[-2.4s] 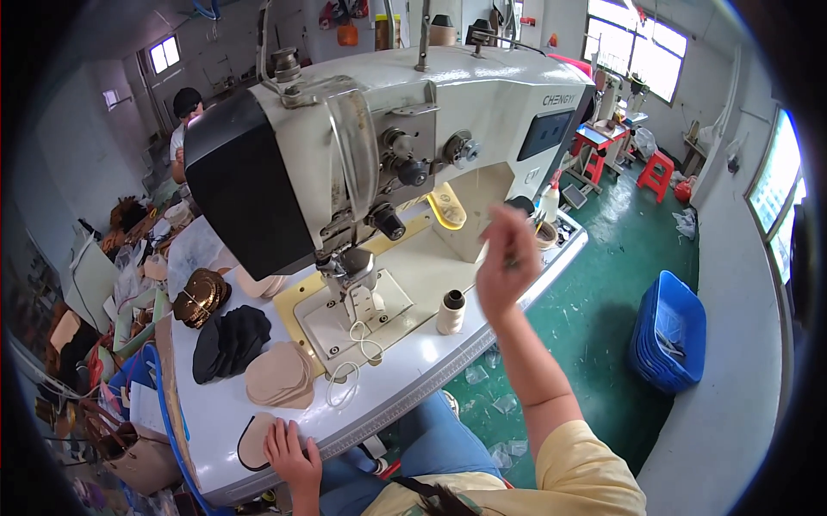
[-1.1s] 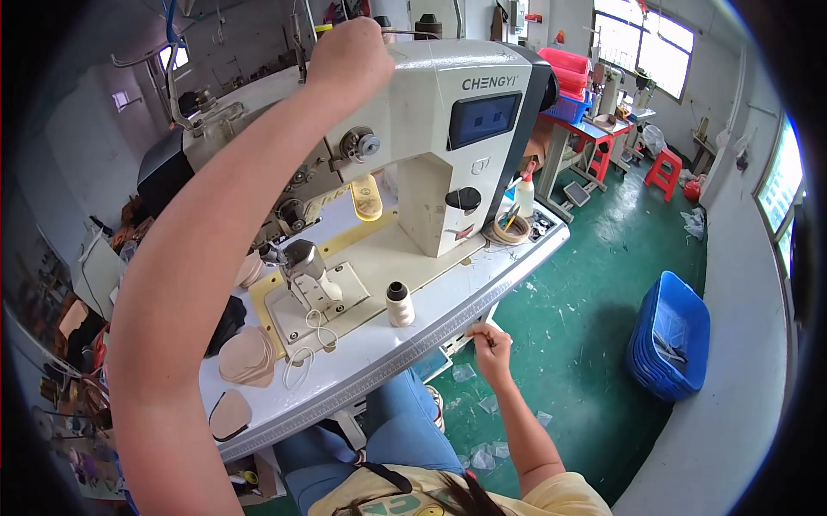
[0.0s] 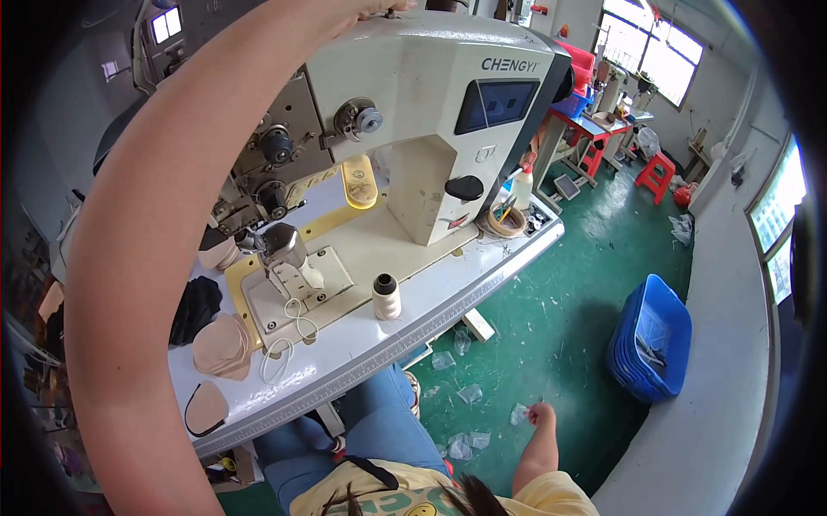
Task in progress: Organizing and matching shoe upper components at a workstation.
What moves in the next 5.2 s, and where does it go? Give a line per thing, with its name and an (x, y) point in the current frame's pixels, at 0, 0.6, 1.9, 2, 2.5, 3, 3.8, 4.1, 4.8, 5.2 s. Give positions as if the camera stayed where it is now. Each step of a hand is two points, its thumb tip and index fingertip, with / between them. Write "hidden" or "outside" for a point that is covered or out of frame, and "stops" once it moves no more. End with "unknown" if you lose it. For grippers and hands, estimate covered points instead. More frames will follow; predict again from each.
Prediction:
yellow-green thread snips: hidden (541, 81) (406, 177) (404, 177) (397, 172) hidden hidden hidden hidden hidden
left hand: outside/(359, 10) (343, 387)/(342, 370) (299, 403)/(287, 386) (297, 405)/(285, 389) (296, 403)/(287, 389) (295, 403)/(287, 389) (290, 403)/(284, 391) stops
right hand: (551, 412)/(551, 413) (519, 49)/(496, 38) (409, 154)/(405, 146) (421, 126)/(418, 121) (407, 153)/(406, 147) (434, 138)/(431, 132) (451, 143)/(471, 156) (541, 184)/(581, 161) (425, 330)/(444, 334) (426, 332)/(448, 328)

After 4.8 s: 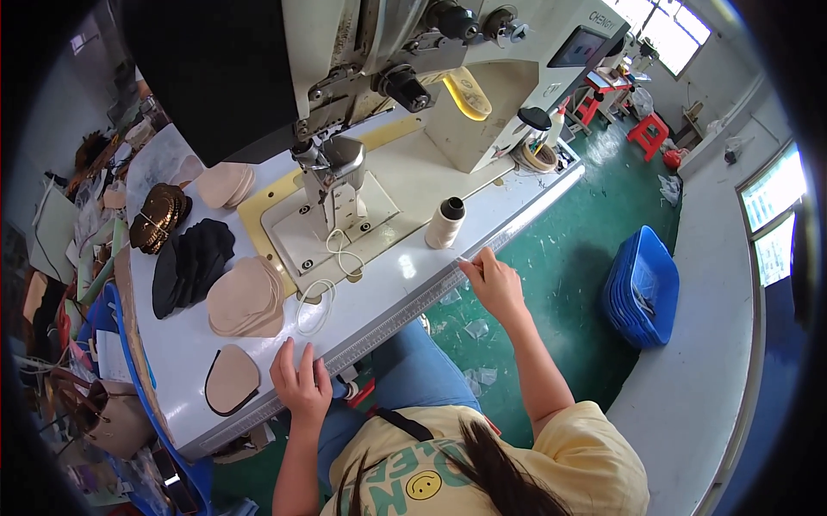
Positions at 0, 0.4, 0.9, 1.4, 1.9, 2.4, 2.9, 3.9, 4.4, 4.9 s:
cone of beige thread: (446, 223) (446, 223) (446, 223) (444, 223) (339, 339) (339, 355) (342, 332) (366, 343) (378, 342) (383, 345)
yellow-green thread snips: hidden hidden (465, 223) (466, 232) (366, 347) (441, 251) (560, 196) (548, 150) (567, 156) (583, 175)
left hand: (314, 362)/(307, 347) (315, 360)/(307, 346) (317, 359)/(309, 345) (319, 360)/(311, 345) (367, 350)/(310, 306) (366, 360)/(341, 338) (363, 336)/(348, 311) (386, 342)/(369, 318) (399, 344)/(376, 319) (403, 348)/(382, 324)
right hand: (461, 262)/(477, 265) (461, 263)/(481, 259) (444, 217)/(473, 190) (449, 223)/(473, 196) (340, 360)/(326, 314) (428, 243)/(425, 242) (556, 187)/(554, 190) (539, 152)/(545, 149) (554, 149)/(557, 148) (550, 174)/(559, 164)

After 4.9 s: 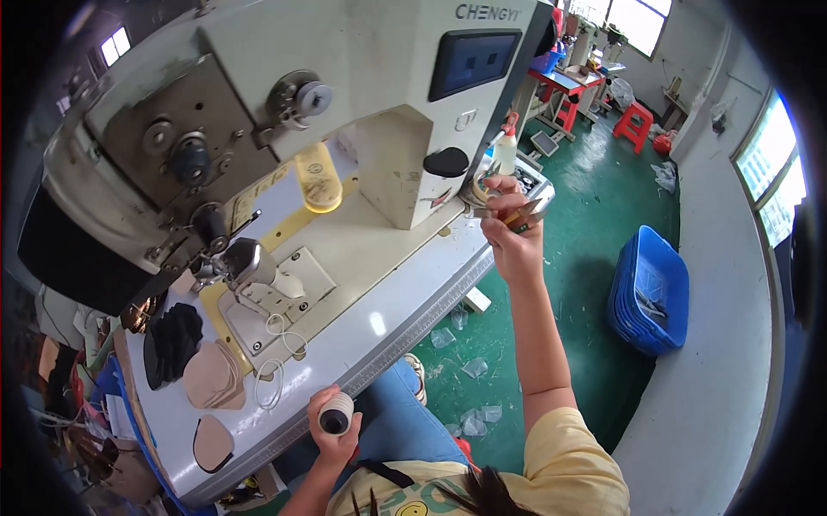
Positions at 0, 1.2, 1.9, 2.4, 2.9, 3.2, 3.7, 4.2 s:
cone of beige thread: (336, 414) (281, 461) (274, 460) (274, 458) (284, 452) (281, 452) (275, 478) (277, 479)
yellow-green thread snips: (521, 214) (286, 230) (343, 229) (345, 227) (313, 257) (314, 261) (365, 255) (366, 267)
metal bobbin cover: (251, 262) (252, 249) (286, 234) (284, 234) (271, 217) (271, 217) hidden hidden
left hand: (357, 415)/(331, 395) (301, 461)/(271, 449) (291, 465)/(265, 446) (292, 462)/(266, 444) (303, 456)/(276, 440) (301, 460)/(274, 442) (293, 483)/(276, 471) (290, 484)/(271, 468)
right hand: (479, 222)/(489, 209) (275, 276)/(263, 231) (320, 227)/(314, 215) (315, 231)/(319, 216) (292, 218)/(285, 212) (291, 226)/(283, 224) (361, 257)/(366, 242) (366, 322)/(375, 300)

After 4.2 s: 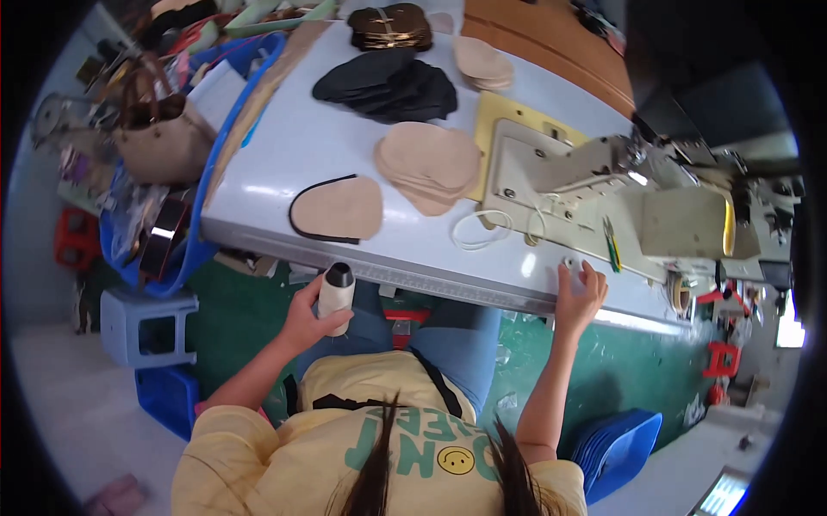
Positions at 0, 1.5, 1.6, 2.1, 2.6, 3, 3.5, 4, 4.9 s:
small metal bobbin: (570, 263) (412, 274) (397, 268) (328, 238) hidden hidden hidden hidden hidden
beige shoe upper piece: hidden hidden hidden hidden hidden hidden hidden (425, 148) (406, 132)
left hand: (347, 315)/(340, 281) (391, 298)/(405, 264) (397, 309)/(412, 284) (332, 249)/(329, 238) (321, 246)/(334, 222) (319, 250)/(339, 223) (419, 335)/(453, 324) outside (390, 90)/(383, 57)
right hand: (561, 269)/(582, 264) (421, 278)/(415, 269) (406, 294)/(400, 286) (364, 240)/(367, 244) (371, 217)/(380, 223) (372, 223)/(380, 222) (446, 324)/(444, 295) (636, 266)/(643, 266) (450, 160)/(449, 142)

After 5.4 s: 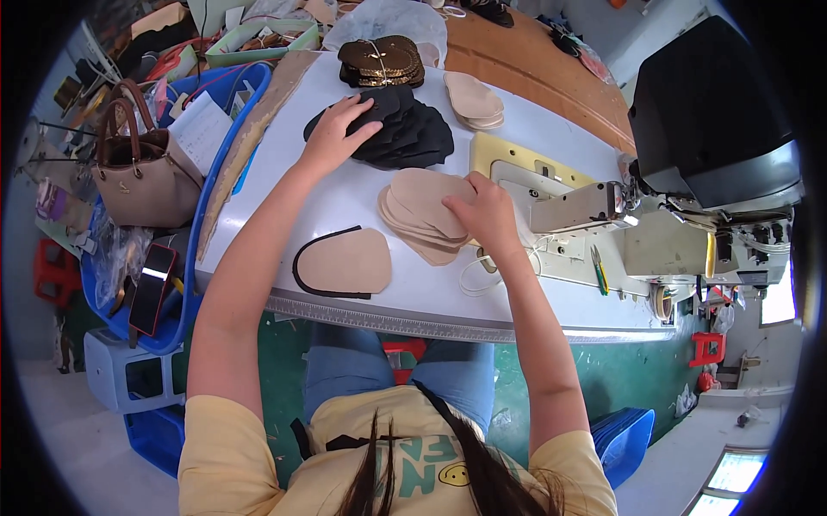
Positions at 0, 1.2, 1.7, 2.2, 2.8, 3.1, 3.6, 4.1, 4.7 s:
black shoe upper piece: (366, 111) (306, 261) (309, 250) (333, 236) (305, 268) stops
beige shoe upper piece: (429, 197) (325, 260) (317, 256) (337, 251) (354, 252) stops
black shoe upper piece: hidden hidden hidden hidden (361, 113) (375, 110) (381, 109) (345, 84) (335, 263)
beige shoe upper piece: hidden (428, 203) (428, 203) (428, 203) (428, 203) (420, 203) (424, 204) (447, 293) (390, 268)
left hand: (372, 123)/(368, 99) (335, 321)/(325, 294) (337, 320)/(326, 296) (347, 316)/(341, 269) (383, 320)/(400, 262) (382, 122)/(375, 85) (394, 122)/(375, 100) (342, 96)/(353, 78) (339, 316)/(330, 286)
right hand: (444, 202)/(460, 191) (392, 250)/(391, 248) (386, 253)/(387, 249) (381, 251)/(402, 250) (447, 186)/(452, 170) (449, 193)/(449, 181) (444, 211)/(453, 198) (465, 275)/(461, 267) (426, 255)/(425, 241)

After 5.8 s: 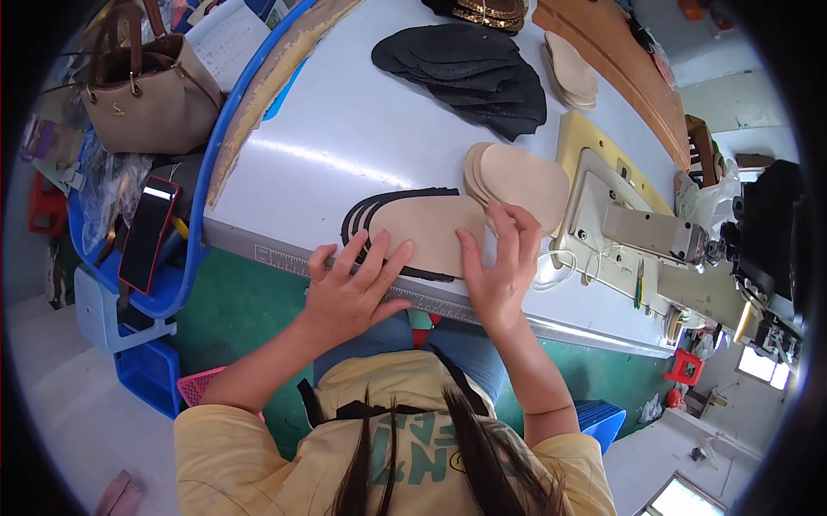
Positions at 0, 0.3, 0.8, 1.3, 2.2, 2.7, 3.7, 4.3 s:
looped white cord: (558, 267) (558, 267) (558, 267) (558, 267) (566, 258) (596, 263) hidden hidden
black shoe upper piece: (380, 203) (383, 193) (438, 188) (400, 208) (292, 141) (292, 141) hidden hidden
beige shoe upper piece: (429, 233) (418, 223) (445, 227) (416, 243) (297, 101) stops
stack of beige shoe upper pieces: (517, 186) (517, 186) (517, 186) (517, 186) (517, 186) (525, 194) (510, 192) (501, 219)
left hand: (392, 289)/(399, 252) (389, 276)/(400, 230) (405, 277)/(439, 202) (376, 261)/(415, 228) (495, 164)/(518, 132) (491, 169)/(507, 129) (513, 170)/(495, 133) (511, 225)/(498, 176)
right hand: (472, 233)/(491, 205) (397, 291)/(428, 211) (467, 292)/(505, 250) (427, 301)/(456, 256) (513, 267)/(522, 265) (616, 260)/(610, 261) (590, 261)/(597, 256) (523, 231)/(554, 204)

